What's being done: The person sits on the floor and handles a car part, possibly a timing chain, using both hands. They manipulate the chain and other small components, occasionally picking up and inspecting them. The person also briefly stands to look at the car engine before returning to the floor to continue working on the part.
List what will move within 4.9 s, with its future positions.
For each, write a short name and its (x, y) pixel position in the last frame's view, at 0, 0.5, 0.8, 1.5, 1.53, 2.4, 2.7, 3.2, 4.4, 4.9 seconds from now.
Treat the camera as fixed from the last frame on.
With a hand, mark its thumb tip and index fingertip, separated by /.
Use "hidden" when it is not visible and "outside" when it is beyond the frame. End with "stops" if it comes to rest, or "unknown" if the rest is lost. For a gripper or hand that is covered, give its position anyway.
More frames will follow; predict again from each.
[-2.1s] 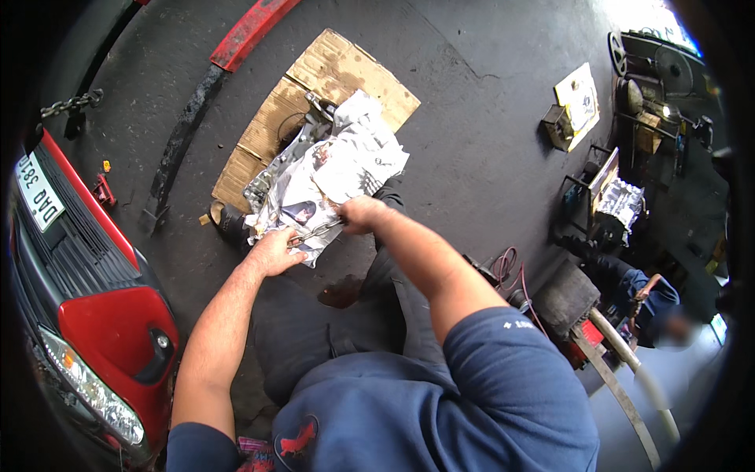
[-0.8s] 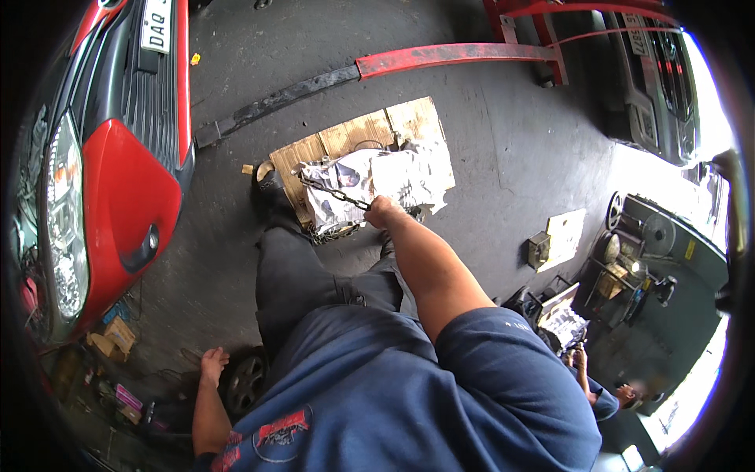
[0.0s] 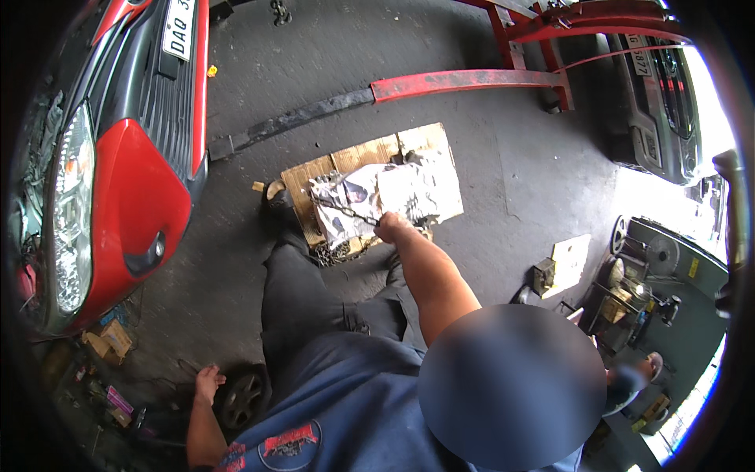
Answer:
metal link chain: (352, 214) (362, 253) (371, 250) (373, 256) (372, 256) (378, 250) (380, 240) (375, 238) (407, 252) (405, 254)
crumpled white newspaper: (380, 198) (380, 198) (380, 198) (380, 198) (380, 198) (380, 198) (380, 198) (398, 220) (394, 214) (392, 212)
left hand: (214, 367)/(217, 371) (249, 324)/(249, 325) (306, 262)/(302, 254) (358, 272)/(364, 252) (358, 272)/(364, 252) (355, 258)/(354, 251) (353, 247)/(351, 237) (371, 206)/(362, 204) (380, 232)/(386, 216) (384, 230)/(387, 214)
right hand: (378, 229)/(383, 228) (393, 261)/(396, 258) (402, 257)/(404, 256) (399, 263)/(405, 262) (399, 263)/(405, 263) (401, 250)/(404, 246) (404, 244)/(406, 240) (397, 243)/(401, 238) (406, 250)/(411, 243) (406, 251)/(410, 240)

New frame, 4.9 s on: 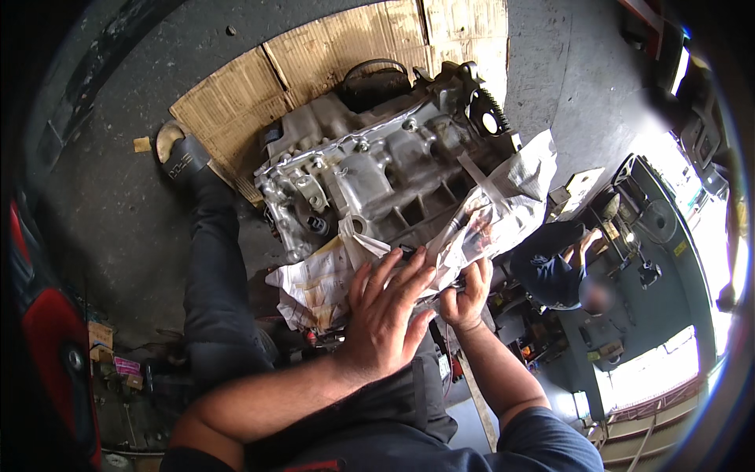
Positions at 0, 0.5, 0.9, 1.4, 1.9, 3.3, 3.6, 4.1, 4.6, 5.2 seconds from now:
metal link chain: (442, 290) (416, 292) (383, 280) (444, 269) (446, 259) (393, 202) (383, 191) (390, 170) (343, 181) (271, 188)
crumpled white newspaper: (442, 248) (445, 241) (464, 204) (514, 252) (489, 278) (493, 241) (504, 253) (493, 236) (489, 237) (479, 241)
left hand: (428, 311)/(436, 269) (401, 240)/(410, 239) (410, 234)/(381, 215) (502, 236)/(534, 218) (499, 237)/(506, 235) (485, 250)/(487, 248) (504, 228)/(520, 222) (486, 217)/(499, 206) (487, 220)/(498, 214) (489, 222)/(498, 217)
right hand: (447, 286)/(455, 263) (438, 284)/(449, 265) (419, 267)/(436, 251) (419, 301)/(451, 274) (412, 278)/(414, 255) (450, 261)/(435, 249) (450, 257)/(437, 252) (467, 256)/(458, 248) (455, 254)/(445, 243) (414, 243)/(406, 231)

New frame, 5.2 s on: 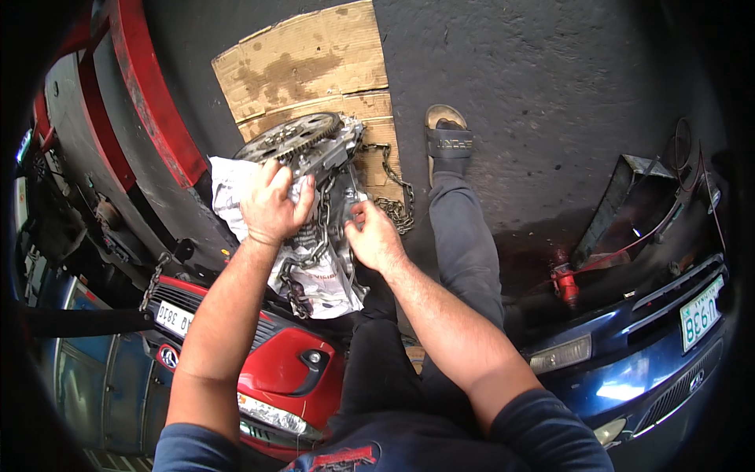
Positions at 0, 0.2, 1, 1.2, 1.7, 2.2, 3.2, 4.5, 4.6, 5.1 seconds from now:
metal link chain: (319, 242) (319, 242) (319, 306) (310, 308) (297, 294) (291, 300) stops
crumpled white newspaper: (283, 230) (286, 238) (288, 253) stops
left hand: (310, 179)/(289, 183) (316, 171)/(296, 174) (351, 344)/(344, 337) (357, 346)/(354, 342) (393, 355)/(394, 351) (341, 334)/(339, 328) (287, 350)/(291, 343) (319, 346)/(322, 339) (318, 347)/(321, 339) (325, 348)/(328, 342)
right hand: (349, 226)/(358, 213) (367, 240)/(375, 226) (347, 303)/(345, 279) (344, 294)/(339, 269) (318, 246)/(308, 234) (348, 260)/(325, 238) (470, 381)/(486, 369) (483, 350)/(490, 340) (485, 347)/(493, 338) (475, 355)/(480, 346)

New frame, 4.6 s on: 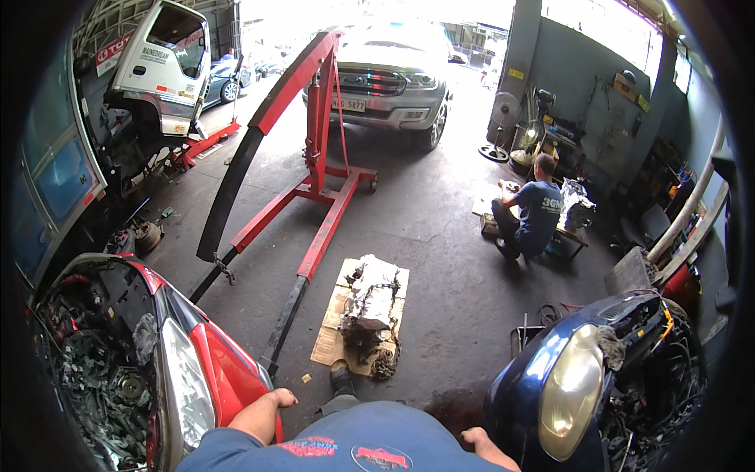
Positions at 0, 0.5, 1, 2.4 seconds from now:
left hand: (293, 403)/(297, 404) (305, 401)/(308, 401) (300, 406)/(303, 406) (314, 382)/(314, 383)
right hand: (459, 436)/(463, 437) (452, 426)/(453, 426) (456, 431)/(459, 431) (408, 397)/(417, 391)

